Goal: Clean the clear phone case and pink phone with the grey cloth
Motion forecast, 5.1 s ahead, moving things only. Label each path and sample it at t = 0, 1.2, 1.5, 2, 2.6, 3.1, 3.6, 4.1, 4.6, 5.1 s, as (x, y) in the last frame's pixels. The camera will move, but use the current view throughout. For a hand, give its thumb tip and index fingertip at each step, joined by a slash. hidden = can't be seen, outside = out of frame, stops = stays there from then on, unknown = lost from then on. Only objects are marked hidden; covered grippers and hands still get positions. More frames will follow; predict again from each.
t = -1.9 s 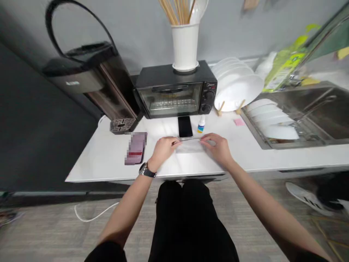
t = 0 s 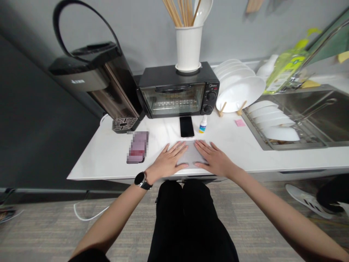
small white spray bottle: (203, 125) (203, 125) (203, 125) (203, 125) (203, 125) (200, 119) (197, 123) (199, 121) (204, 117) (203, 119)
left hand: (187, 164)/(192, 144) (187, 160)/(190, 143) (185, 161)/(191, 144) (185, 163)/(190, 145) (182, 162)/(184, 142) (197, 121)/(198, 110) (193, 121)/(193, 120) (191, 118)/(192, 117) (194, 121)/(195, 120) (191, 122)/(191, 112)
right hand: (194, 163)/(190, 146) (194, 156)/(192, 140) (192, 159)/(192, 141) (193, 161)/(191, 142) (202, 155)/(204, 134) (194, 119)/(195, 120) (191, 124)/(192, 125) (191, 122)/(194, 120) (195, 116)/(195, 116) (199, 121)/(197, 120)

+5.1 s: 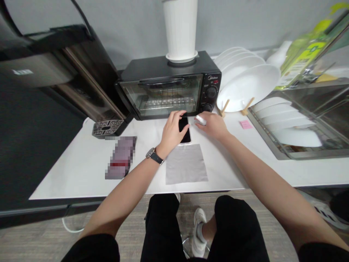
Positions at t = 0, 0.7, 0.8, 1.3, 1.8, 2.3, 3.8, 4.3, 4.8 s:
small white spray bottle: (202, 121) (202, 137) (202, 136) (196, 130) (194, 140) (196, 149) (207, 117) (209, 118) (206, 122)
pink phone with black screen: (185, 132) (185, 132) (185, 132) (185, 132) (185, 132) (185, 132) (185, 132) (181, 130) (181, 126)
left hand: (187, 125)/(187, 112) (197, 128)/(200, 125) (196, 128)/(198, 123) (178, 113)/(184, 114) (170, 113)/(176, 110) (171, 113)/(177, 110) (176, 113)/(179, 113) (186, 128)/(176, 119) (186, 131)/(180, 118)
right hand: (196, 124)/(195, 122) (186, 141)/(189, 131) (189, 137)/(191, 129) (187, 136)/(182, 123) (185, 134)/(197, 145) (186, 154)/(191, 152) (202, 111)/(203, 117) (201, 110)/(206, 112) (206, 120)/(201, 114)

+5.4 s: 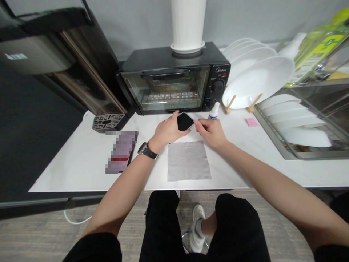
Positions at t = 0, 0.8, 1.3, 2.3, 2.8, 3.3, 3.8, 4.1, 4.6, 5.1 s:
pink phone with black screen: (183, 122) (193, 131) (195, 132) (190, 120) (187, 119) (171, 108) (182, 123) (184, 127) (184, 128) (181, 129)
clear phone case: hidden hidden hidden hidden (198, 111) (197, 141) (201, 142) (201, 142) (200, 142) (195, 140)
left hand: (188, 130)/(180, 112) (193, 141)/(198, 115) (195, 143)/(201, 116) (193, 129)/(189, 102) (197, 129)/(188, 100) (179, 111)/(172, 85) (186, 131)/(188, 113) (190, 136)/(193, 123) (189, 137)/(194, 122) (181, 112)/(187, 118)
right hand: (193, 120)/(201, 134) (198, 115)/(199, 129) (201, 114)/(200, 123) (202, 111)/(200, 124) (203, 111)/(197, 123) (200, 116)/(200, 132) (207, 113)/(204, 129) (207, 112)/(204, 128) (205, 113)/(202, 130) (203, 114)/(199, 128)

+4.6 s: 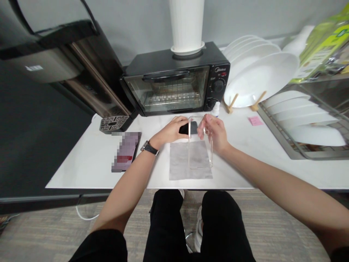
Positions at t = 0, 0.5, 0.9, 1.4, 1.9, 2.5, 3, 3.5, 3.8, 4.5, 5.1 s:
grey cloth: (190, 160) (190, 160) (190, 158) (224, 157) (201, 153) (190, 164) (204, 154) (212, 158) (188, 166) (194, 168) (190, 171)
clear phone case: (201, 142) (196, 141) (175, 151) (189, 160) (190, 161) (196, 160) stops
left hand: (191, 138)/(196, 123) (181, 112)/(188, 118) (166, 156)/(167, 148) (182, 161)/(182, 150) (192, 176)/(186, 145) (192, 177)/(184, 143) (192, 176)/(185, 145) (191, 178)/(183, 145) (187, 177)/(178, 145) (188, 179)/(177, 146) (187, 179)/(181, 147)
right hand: (205, 113)/(202, 130) (202, 114)/(199, 129) (198, 138)/(196, 136) (238, 146)/(234, 145) (197, 165)/(191, 154) (196, 179)/(184, 165) (195, 175)/(192, 154) (202, 174)/(200, 155) (176, 192)/(180, 166) (191, 185)/(188, 172) (183, 192)/(187, 171)

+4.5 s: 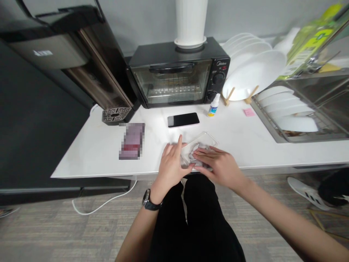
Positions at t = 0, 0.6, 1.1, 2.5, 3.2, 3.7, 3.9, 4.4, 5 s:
grey cloth: (195, 154) (192, 157) (189, 156) (211, 152) (209, 153) (187, 153) (205, 154) (192, 160) (185, 152)
clear phone case: (198, 147) (198, 147) (197, 147) (197, 154) (196, 154) (198, 149) (196, 154) (201, 152) (199, 147)
left hand: (190, 163)/(182, 133) (190, 164)/(185, 135) (189, 165)/(186, 135) (187, 165)/(191, 136) (187, 167)/(182, 133) (185, 166)/(186, 133) (188, 166)/(191, 138) (186, 166)/(189, 136) (185, 161)/(189, 134)
right hand: (195, 167)/(191, 157) (188, 172)/(190, 157) (179, 176)/(182, 158) (214, 170)/(202, 159) (212, 175)/(199, 159) (183, 186)/(175, 161) (210, 176)/(197, 158) (194, 189)/(184, 165) (184, 181)/(179, 155)

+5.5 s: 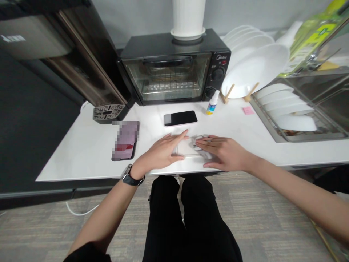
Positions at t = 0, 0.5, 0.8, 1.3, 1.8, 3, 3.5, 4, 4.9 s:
grey cloth: (199, 145) (208, 145) (197, 139) (192, 142) (182, 144) (201, 141) (181, 144) (203, 138) (181, 125)
clear phone case: (193, 146) (196, 145) (192, 142) (192, 141) (194, 138) (192, 141) (194, 139) (192, 141) (189, 121)
left hand: (184, 157)/(189, 130) (180, 152)/(190, 131) (185, 148)/(194, 129) (181, 151)/(189, 128) (180, 151)/(190, 125) (181, 149)/(192, 123) (181, 149)/(191, 122) (182, 149)/(193, 121) (188, 135)/(179, 96)
right hand: (202, 165)/(191, 147) (213, 162)/(199, 149) (199, 164)/(191, 140) (200, 166)/(189, 147) (182, 170)/(177, 147) (208, 158)/(197, 145) (187, 170)/(179, 148) (204, 158)/(198, 137) (189, 134)/(177, 127)

